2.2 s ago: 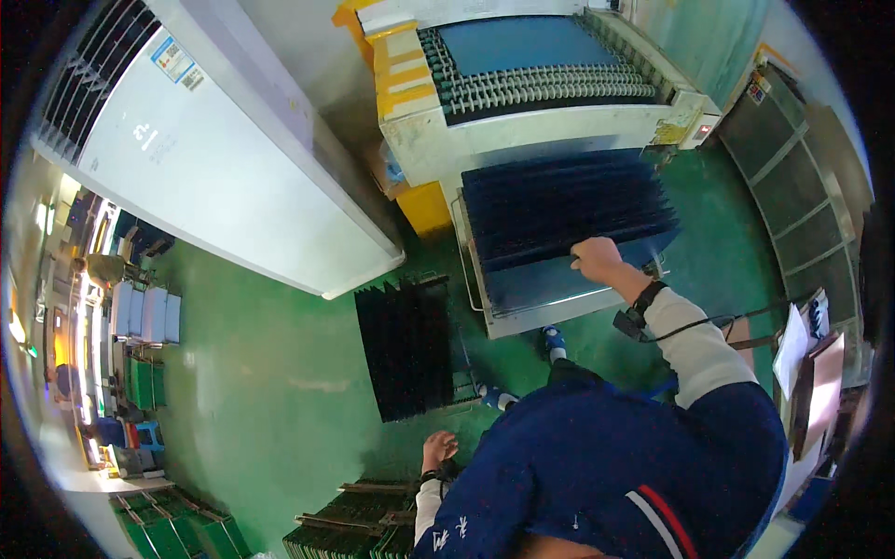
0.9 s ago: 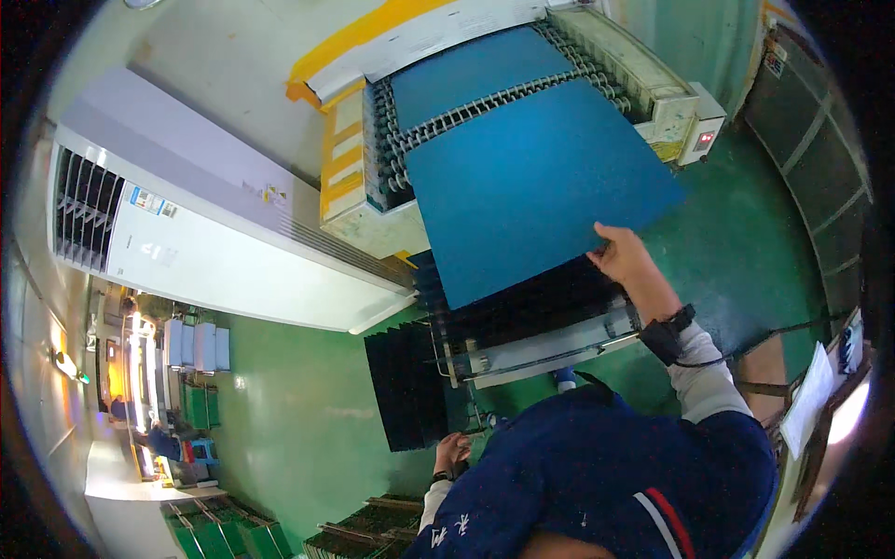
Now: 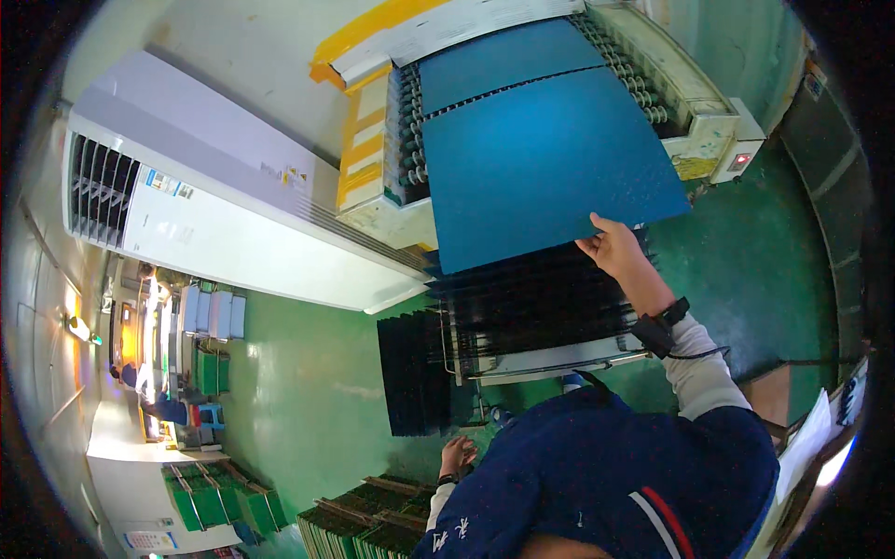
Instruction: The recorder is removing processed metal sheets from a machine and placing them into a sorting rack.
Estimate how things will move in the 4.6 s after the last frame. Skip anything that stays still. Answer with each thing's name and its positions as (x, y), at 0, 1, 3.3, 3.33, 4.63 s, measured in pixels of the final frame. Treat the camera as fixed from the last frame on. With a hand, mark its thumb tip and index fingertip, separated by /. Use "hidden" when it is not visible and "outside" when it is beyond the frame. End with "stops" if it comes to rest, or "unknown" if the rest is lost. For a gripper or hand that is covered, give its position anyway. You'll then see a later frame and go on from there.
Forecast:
blue metal sheet: (545, 164) (540, 146) (521, 113) stops
right hand: (595, 214)/(591, 218) (589, 194)/(586, 197) (537, 301)/(539, 279) (535, 309)/(535, 285) (591, 312)/(595, 283)

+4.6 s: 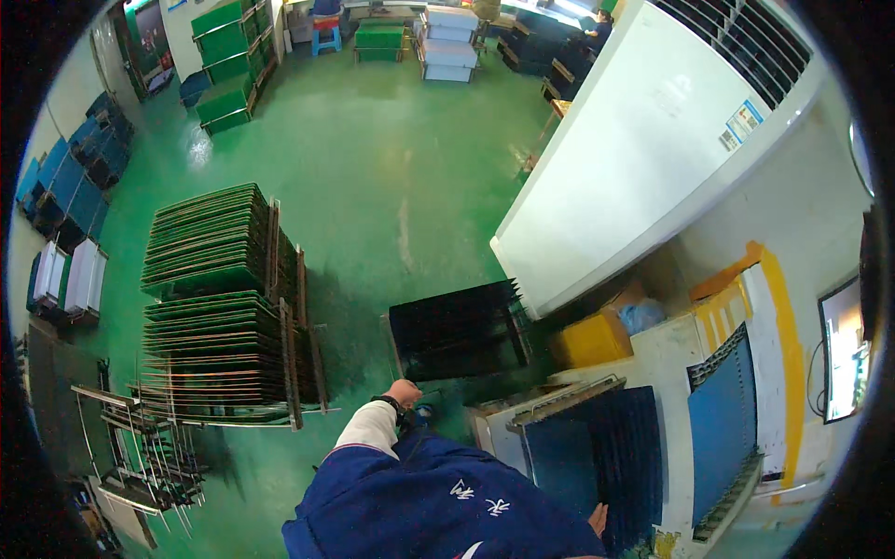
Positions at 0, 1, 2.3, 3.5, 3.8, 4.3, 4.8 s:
blue metal sheet: (562, 465) (562, 465) (562, 465) (545, 480) (557, 470) stops
left hand: (420, 394)/(416, 399) (407, 388)/(404, 395) (409, 394)/(406, 394) (400, 387)/(401, 389) stops
right hand: (590, 511)/(606, 506) (590, 506)/(598, 505) (571, 508)/(597, 490) (570, 517)/(580, 515) (579, 509)/(587, 509) (585, 506)/(595, 505) (584, 505)/(596, 503)

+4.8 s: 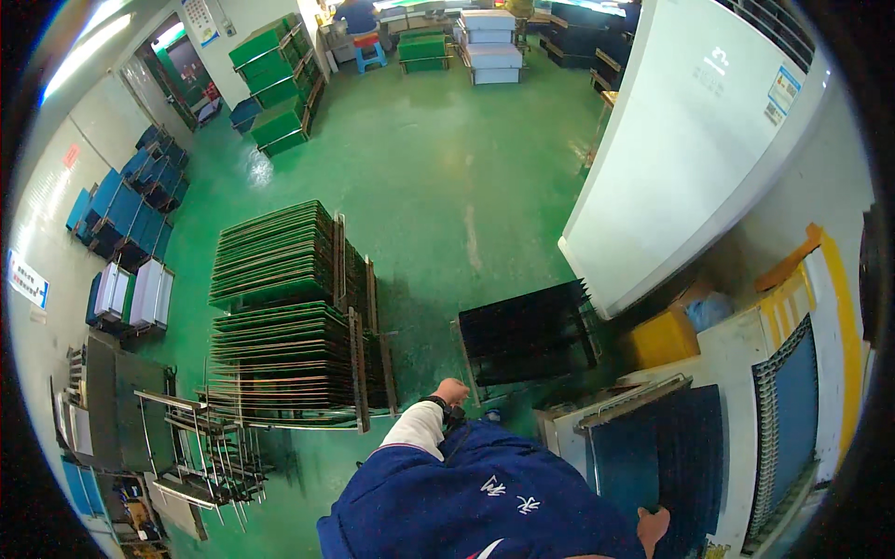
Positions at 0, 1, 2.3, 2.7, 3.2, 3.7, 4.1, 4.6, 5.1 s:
blue metal sheet: (625, 471) (626, 469) (626, 475) (631, 480) (630, 493) (625, 502) (637, 506) (743, 512) (758, 496)
left hand: (467, 389)/(466, 393) (466, 391)/(466, 395) (469, 391)/(467, 396) (457, 402)/(455, 399) (470, 394)/(471, 392) (470, 401)/(472, 398) (479, 399)/(482, 392) (490, 401)/(495, 396) (508, 405)/(508, 405)
right hand: (641, 514)/(653, 512) (641, 514)/(657, 511) (640, 516)/(653, 516) (636, 511)/(646, 515) (633, 509)/(641, 511) (625, 512)/(632, 513) (634, 518)/(637, 519) outside (728, 541)/(730, 535)

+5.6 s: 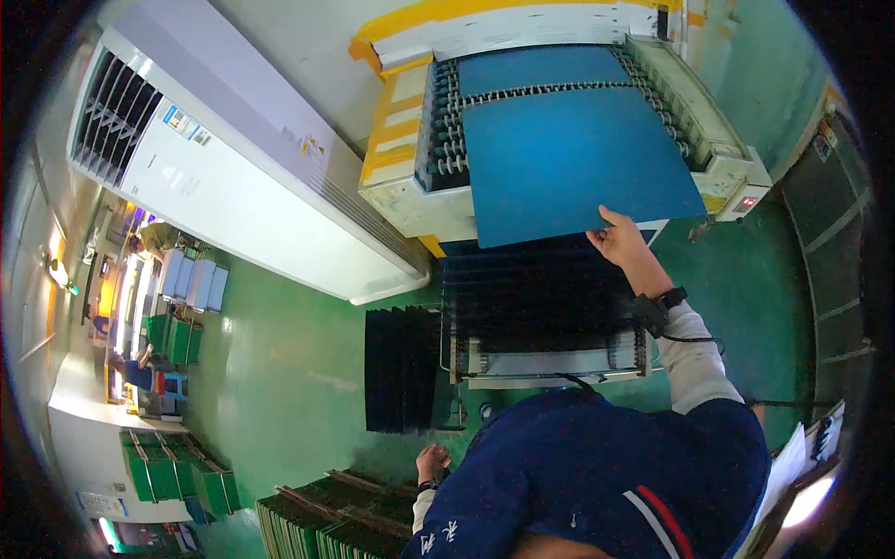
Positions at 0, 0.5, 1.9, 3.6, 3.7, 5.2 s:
blue metal sheet: (573, 161) (560, 145) (531, 125) stops
left hand: (432, 445)/(434, 442) (428, 455)/(437, 449) (462, 469)/(460, 465) (443, 462)/(446, 458) stops
right hand: (603, 207)/(599, 209) (587, 189)/(584, 194) (583, 176)/(580, 184) (551, 368)/(551, 354) (555, 365)/(556, 351) (566, 332)/(571, 315)

